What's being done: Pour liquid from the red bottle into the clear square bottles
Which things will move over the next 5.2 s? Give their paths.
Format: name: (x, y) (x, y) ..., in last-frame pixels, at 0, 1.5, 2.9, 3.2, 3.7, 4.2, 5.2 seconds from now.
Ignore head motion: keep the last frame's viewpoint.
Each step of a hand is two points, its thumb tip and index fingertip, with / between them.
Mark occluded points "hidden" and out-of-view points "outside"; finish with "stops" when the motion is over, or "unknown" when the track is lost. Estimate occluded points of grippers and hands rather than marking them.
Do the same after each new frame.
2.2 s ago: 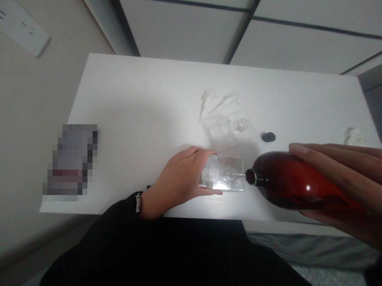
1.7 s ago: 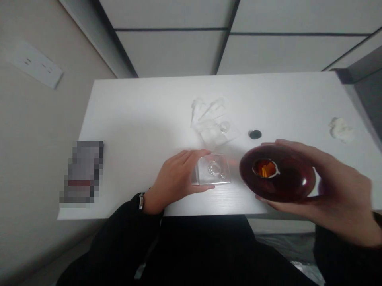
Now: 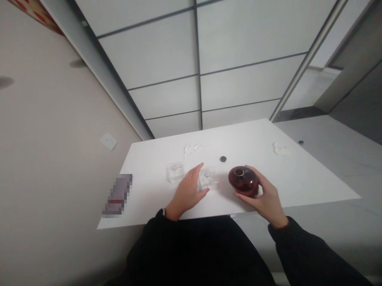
red bottle: (244, 181) (221, 166) (220, 165) (221, 165) (224, 166) (222, 164) (223, 161)
right hand: (234, 189)/(244, 167) (225, 170)/(215, 153) (227, 169)/(213, 153) (228, 167)/(214, 154) (227, 166)/(218, 158) (230, 165)/(212, 153) (235, 163)/(212, 151)

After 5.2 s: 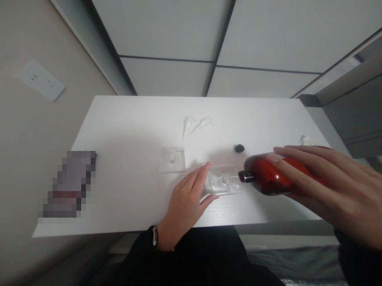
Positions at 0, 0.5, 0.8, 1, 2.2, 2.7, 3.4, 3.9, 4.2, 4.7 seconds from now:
red bottle: (279, 174) (283, 173) (285, 173) (285, 173) (286, 172) stops
right hand: (286, 173)/(276, 157) (286, 173)/(281, 158) (287, 173)/(277, 157) (289, 175)/(279, 156) (294, 182)/(277, 157) (296, 179)/(281, 157) (294, 179)/(277, 159) (300, 178)/(280, 159) stops

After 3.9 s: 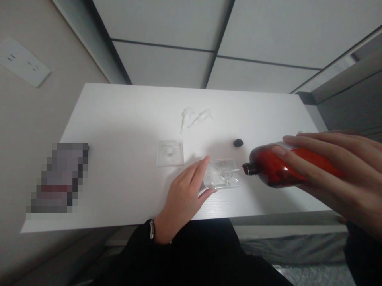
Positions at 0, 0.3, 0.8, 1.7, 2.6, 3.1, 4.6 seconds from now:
red bottle: (291, 164) (291, 164) (291, 164) (288, 164) (306, 187) (267, 221) (282, 189)
clear square bottle: (169, 153) (169, 153) (169, 153) (169, 153) (169, 153) (176, 167) (207, 170)
left hand: (214, 187)/(211, 157) (214, 187)/(212, 157) (214, 186)/(212, 157) (215, 186)/(212, 157) (183, 176)/(176, 150) (180, 181)/(180, 161) (221, 186)/(222, 161)
right hand: (300, 172)/(283, 152) (299, 173)/(285, 152) (301, 172)/(284, 152) (304, 173)/(279, 158) (276, 199)/(316, 155) (265, 236)/(260, 190) (265, 204)/(278, 162)

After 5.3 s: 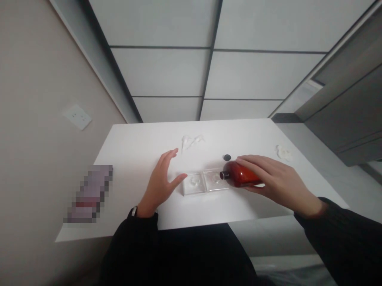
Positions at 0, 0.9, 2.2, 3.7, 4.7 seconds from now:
red bottle: (244, 174) (244, 170) (240, 167) (244, 166) (243, 172)
left hand: (186, 173)/(179, 150) (180, 169)/(180, 155) (179, 169)/(180, 155) (179, 169)/(182, 158) (180, 170)/(183, 160)
right hand: (242, 179)/(235, 161) (245, 171)/(233, 160) (245, 169)/(229, 159) (254, 165)/(228, 161) (243, 182)/(235, 158)

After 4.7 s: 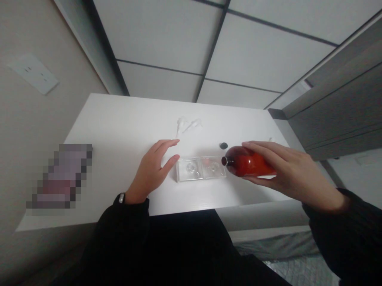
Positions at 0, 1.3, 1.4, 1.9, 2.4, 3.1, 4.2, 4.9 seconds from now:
red bottle: (248, 162) (249, 158) (237, 148) (211, 135) (209, 134) (211, 132) stops
clear square bottle: (189, 169) (186, 169) (183, 166) (185, 162) stops
left hand: (177, 155)/(179, 144) (187, 173)/(186, 157) (186, 170)/(185, 155) (188, 171)/(182, 147) stops
right hand: (246, 172)/(241, 146) (242, 171)/(250, 142) (233, 161)/(237, 134) (211, 143)/(200, 128) (208, 143)/(194, 135) (214, 137)/(191, 139) (214, 136)/(192, 141) (213, 138)/(189, 143)

